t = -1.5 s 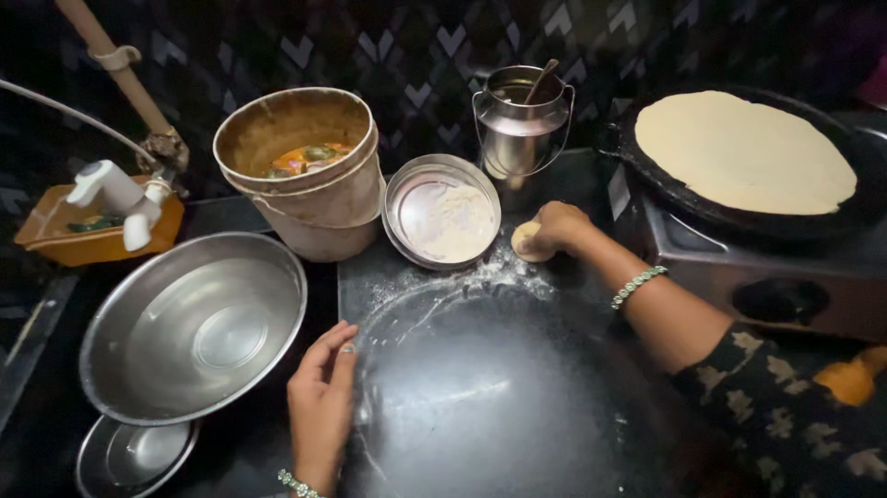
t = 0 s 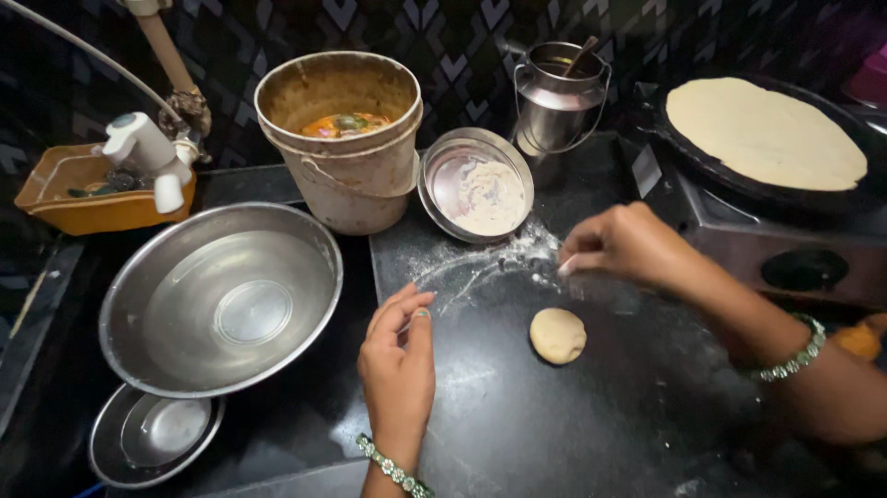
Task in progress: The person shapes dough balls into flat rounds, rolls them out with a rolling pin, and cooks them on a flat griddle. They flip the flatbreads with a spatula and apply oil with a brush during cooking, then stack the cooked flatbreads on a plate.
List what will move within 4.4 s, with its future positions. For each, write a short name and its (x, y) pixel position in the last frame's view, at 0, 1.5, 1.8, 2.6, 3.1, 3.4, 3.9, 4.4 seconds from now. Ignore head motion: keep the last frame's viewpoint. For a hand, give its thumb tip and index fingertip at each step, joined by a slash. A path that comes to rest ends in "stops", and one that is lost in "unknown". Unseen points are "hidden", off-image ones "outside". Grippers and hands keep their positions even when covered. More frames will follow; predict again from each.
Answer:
small dough ball: (557, 336) (581, 376) (546, 319) (522, 282) (524, 330) (537, 338) (434, 278) (505, 366)
left hand: (420, 311)/(426, 295) (433, 319)/(438, 303) (433, 320)/(439, 302) (429, 325)/(436, 303) (426, 318)/(433, 298) (423, 318)/(431, 298) (400, 314)/(407, 294) (409, 314)/(418, 293)
right hand: (564, 258)/(562, 246) (609, 388)/(571, 373) (574, 366)/(537, 311) (539, 290)/(516, 272) (540, 374)/(514, 316) (546, 329)/(516, 293) (456, 276)/(423, 271) (523, 428)/(496, 351)

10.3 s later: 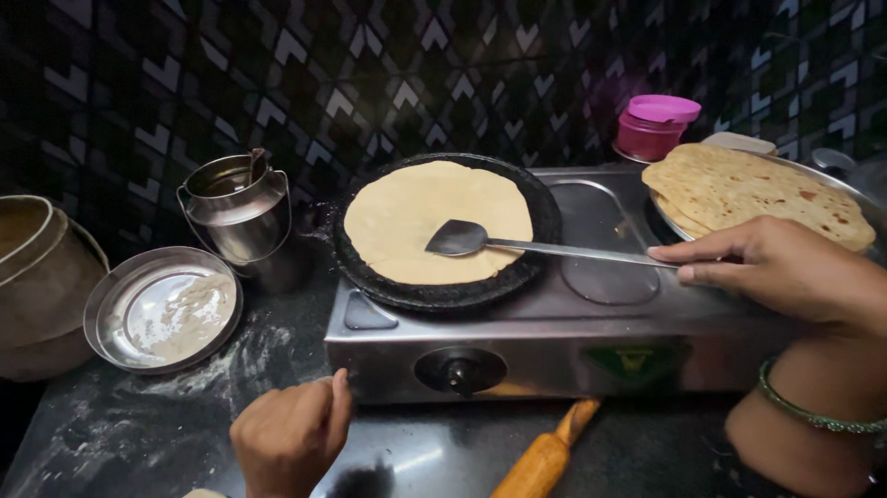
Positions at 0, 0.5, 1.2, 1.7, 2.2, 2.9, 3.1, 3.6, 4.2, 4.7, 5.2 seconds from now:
long metal spatula: (561, 250) (629, 220) (667, 230) (521, 215) (470, 178) (95, 238) (107, 229) (66, 250) outside outside outside
pale round flatbread: (437, 223) (437, 223) (437, 223) (418, 221) (410, 219) (384, 235) (394, 227) (345, 230) stops
red-tipped oil brush: (256, 167) (256, 167) (256, 167) (256, 167) (256, 167) (256, 167) (256, 167) (256, 167) (212, 174) (254, 93) (339, 99)
left hand: (342, 370)/(322, 413) (332, 368)/(321, 393) (340, 370)/(325, 402) (321, 371)/(309, 406) (268, 384)/(286, 396) (302, 373)/(327, 391) (269, 374)/(291, 387) (219, 392)/(241, 398) (144, 389)/(177, 392) (168, 387)/(197, 390) (187, 386)/(213, 387)
right hand: (676, 277)/(655, 257) (664, 272)/(633, 245) (790, 271)/(771, 251) (588, 234)/(572, 221) (615, 231)/(613, 203) (521, 231)/(487, 210) (505, 247)/(493, 239) (388, 183)/(393, 182) (224, 200)/(226, 194) (261, 71)/(269, 76) (358, 80)/(360, 87)

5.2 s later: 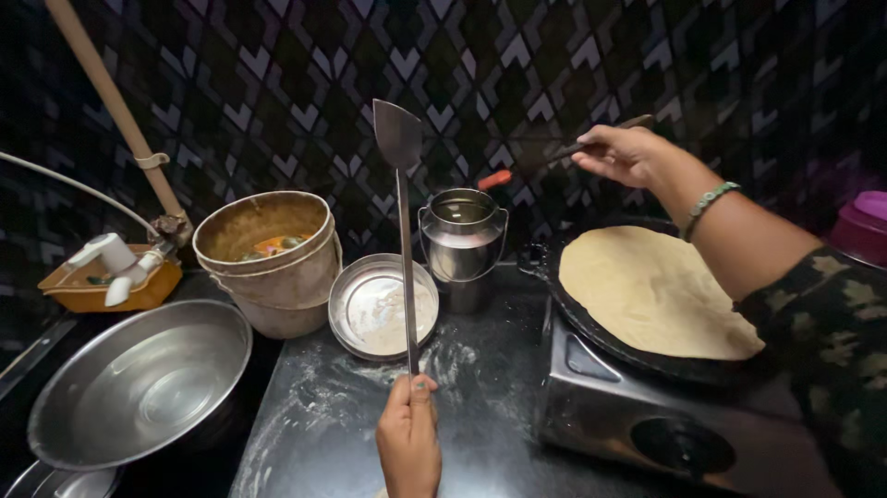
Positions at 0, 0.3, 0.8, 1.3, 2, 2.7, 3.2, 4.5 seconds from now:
long metal spatula: (405, 242) (411, 247) (448, 244) (459, 251) (464, 251) (485, 253) stops
red-tipped oil brush: (565, 152) (700, 137) (799, 205) (730, 184) (684, 221) (811, 255) (813, 236) (620, 202)
left hand: (422, 384)/(437, 390) (424, 388)/(439, 395) (443, 393)/(456, 403) (449, 394)/(462, 405) (451, 394)/(464, 405) (463, 396)/(474, 408) stops
right hand: (585, 137)/(584, 144) (737, 122)/(732, 128) (828, 192)/(811, 188) (722, 178)/(724, 174) (686, 210)/(684, 208) (801, 242)/(809, 243) (812, 222)/(818, 224) (618, 183)/(617, 188)

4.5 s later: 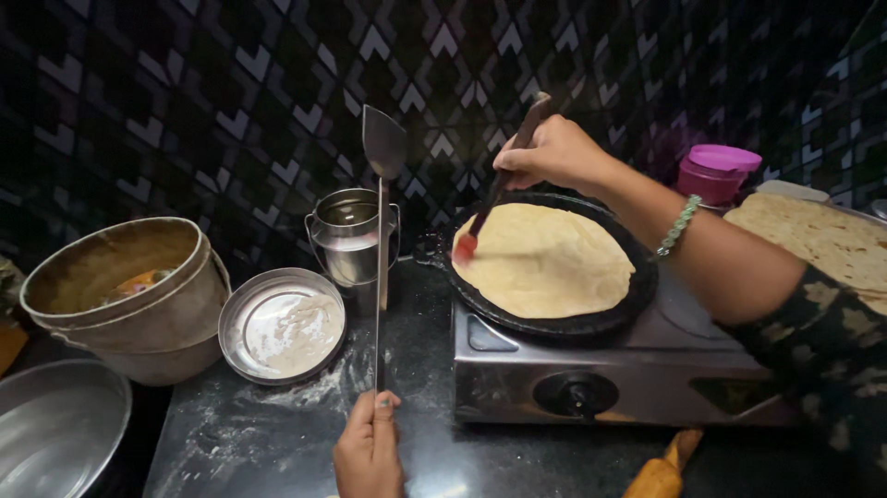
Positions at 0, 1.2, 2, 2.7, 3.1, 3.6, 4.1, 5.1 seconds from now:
long metal spatula: (383, 252) (378, 249) (368, 267) (709, 206) (764, 279) (660, 275) (675, 215) (393, 223)
pale round flatbread: (542, 260) (542, 260) (542, 260) (542, 260) (542, 260) (552, 259) (601, 165) (582, 249)
red-tipped oil brush: (502, 180) (630, 194) (382, 195) (370, 198) stops
left hand: (383, 397)/(395, 405) (380, 395)/(394, 403) (352, 414)/(357, 375) (557, 389)/(477, 336) (390, 354)/(373, 315) (296, 394)/(294, 347) (262, 412)/(165, 370) (405, 374)/(419, 390)
right hand: (500, 161)/(501, 166) (626, 182)/(630, 189) (395, 166)/(392, 167) (769, 334)/(749, 307) outside (709, 297)/(686, 285) (727, 255)/(714, 228) (635, 263)/(611, 263)

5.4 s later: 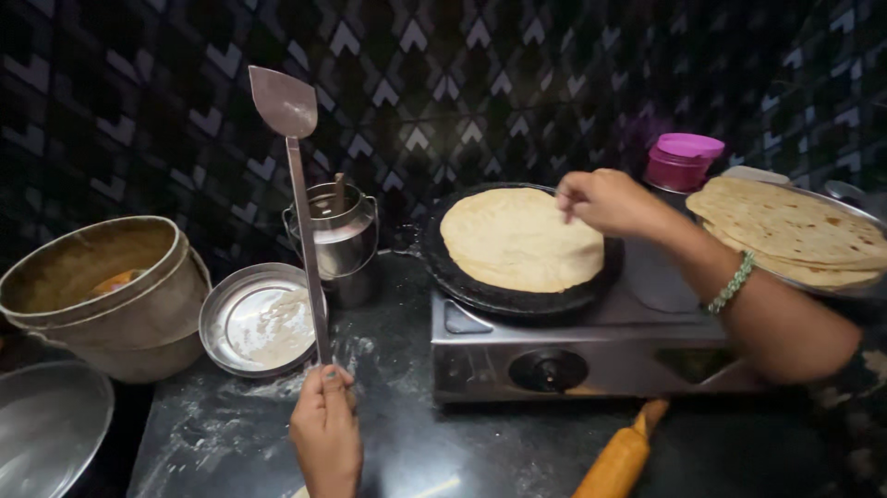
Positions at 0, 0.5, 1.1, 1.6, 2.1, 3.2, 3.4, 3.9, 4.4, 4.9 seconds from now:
long metal spatula: (302, 221) (264, 242) (228, 233) (215, 227) (244, 226) (341, 229) (340, 227) (351, 227) (370, 228) (398, 229)
pale round flatbread: (521, 239) (495, 241) stops
red-tipped oil brush: (338, 194) (338, 194) (305, 194) (358, 124) (415, 126) (511, 136) (495, 156) (533, 148) (566, 156) (604, 168)
left hand: (331, 371)/(352, 387) (295, 374)/(316, 386) (271, 374)/(296, 389) (263, 373)/(290, 390) (282, 369)/(305, 386) (337, 370)/(353, 393) (338, 369)/(354, 393) (342, 369)/(356, 395) (357, 370)/(369, 395) (374, 373)/(387, 400)
right hand: (578, 215)/(561, 209) (434, 183)/(428, 177) (315, 214)/(316, 208) (373, 100)/(374, 98) (443, 107)/(447, 110) (514, 121)/(511, 116) (503, 143)/(497, 138) (538, 134)/(536, 131) (576, 143)/(573, 140) (616, 153)/(610, 150)

